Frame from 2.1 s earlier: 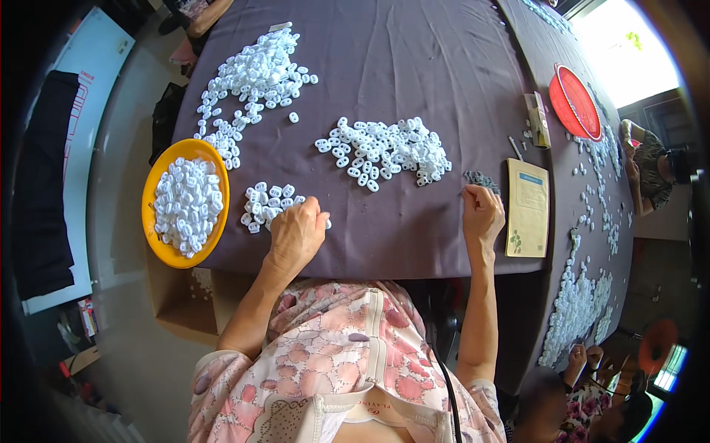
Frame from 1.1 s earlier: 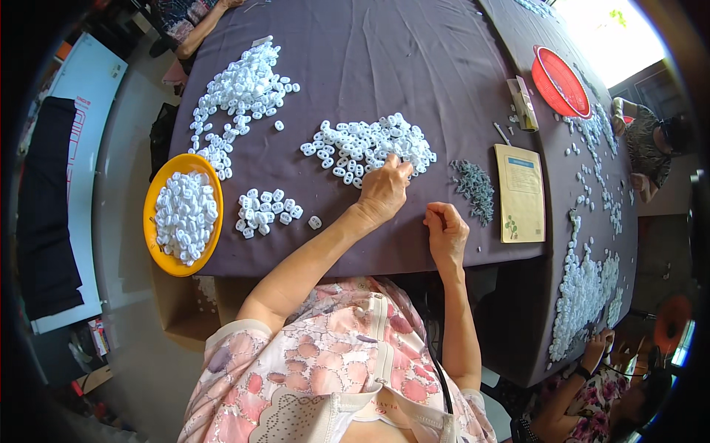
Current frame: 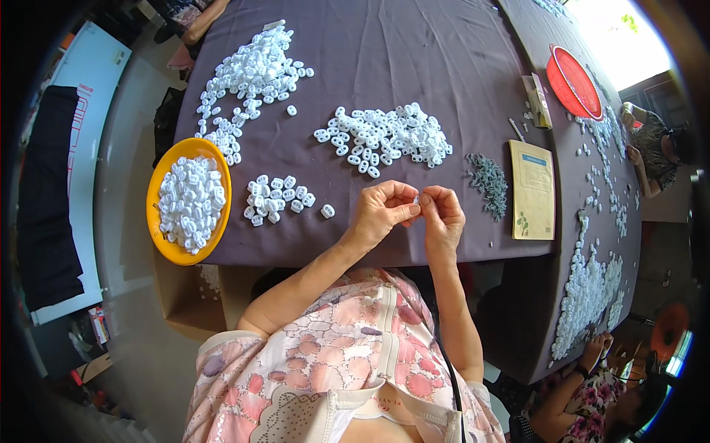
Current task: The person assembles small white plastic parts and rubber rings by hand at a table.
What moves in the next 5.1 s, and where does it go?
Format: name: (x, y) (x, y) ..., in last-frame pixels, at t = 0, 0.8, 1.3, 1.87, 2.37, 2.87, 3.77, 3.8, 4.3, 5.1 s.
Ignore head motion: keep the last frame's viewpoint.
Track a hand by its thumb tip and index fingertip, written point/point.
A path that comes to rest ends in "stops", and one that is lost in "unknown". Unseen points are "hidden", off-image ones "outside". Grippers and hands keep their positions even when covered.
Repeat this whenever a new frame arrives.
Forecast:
white oval plastic part: (416, 199) (411, 201) (412, 201) (409, 204) (405, 202) (396, 200) (380, 198) (381, 197) (399, 203) (402, 204)
left hand: (417, 204)/(416, 195) (407, 197)/(409, 197) (410, 196)/(411, 196) (407, 199)/(409, 200) (404, 198)/(406, 199) (390, 197)/(392, 197) (377, 195)/(378, 196) (378, 193)/(379, 195) (396, 199)/(397, 199) (399, 204)/(400, 205)
right hand: (425, 194)/(427, 192) (419, 199)/(419, 195) (421, 198)/(416, 194) (419, 200)/(415, 198) (416, 198)/(412, 194) (395, 197)/(390, 195) (397, 190)/(396, 183) (398, 191)/(396, 183) (404, 195)/(405, 181) (413, 195)/(404, 186)

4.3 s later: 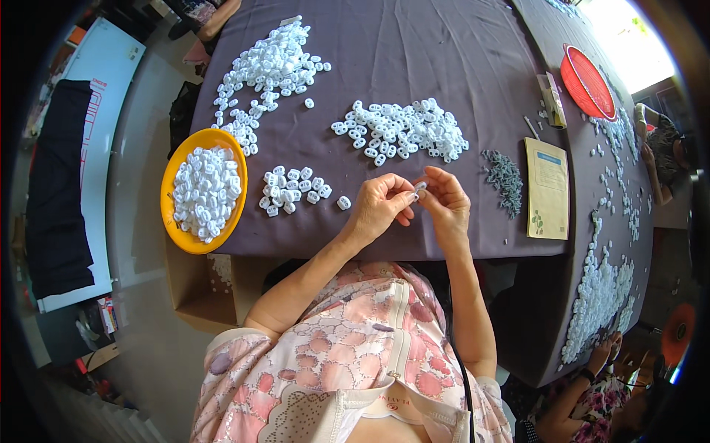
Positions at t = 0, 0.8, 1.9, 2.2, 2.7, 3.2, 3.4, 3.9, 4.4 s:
right hand: (420, 189)/(422, 174) (429, 189)/(421, 179) (424, 190)/(421, 185) (416, 202)/(418, 185) (414, 202)/(419, 181) (412, 205)/(415, 187) (414, 203)/(416, 188) (416, 202)/(418, 188) (413, 207)/(413, 195)

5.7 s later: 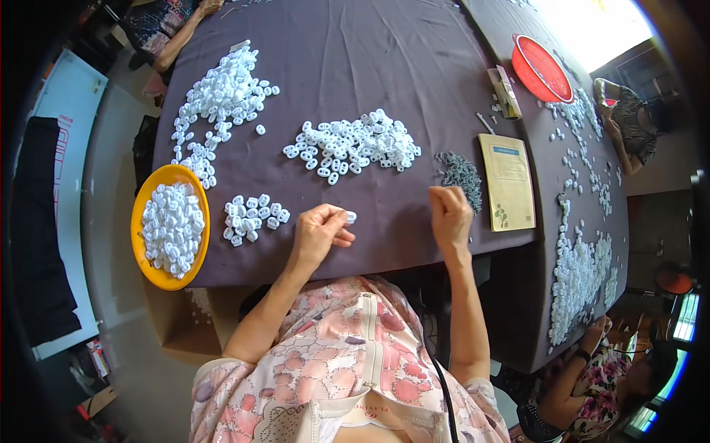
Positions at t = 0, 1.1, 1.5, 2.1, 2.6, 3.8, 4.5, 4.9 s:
white oval plastic part: (349, 217) (302, 217) stops
small gray rubber ring: hidden (420, 203) (425, 202) (433, 193) (448, 189) stops
left hand: (344, 212)/(349, 217) (390, 206)/(390, 207) (425, 199)/(424, 202) (430, 192)/(429, 198) (443, 185)/(437, 187) stops
right hand: (433, 195)/(432, 192) (425, 197)/(424, 193) (427, 203)/(426, 199) (436, 196)/(437, 189) (452, 191)/(455, 183) stops

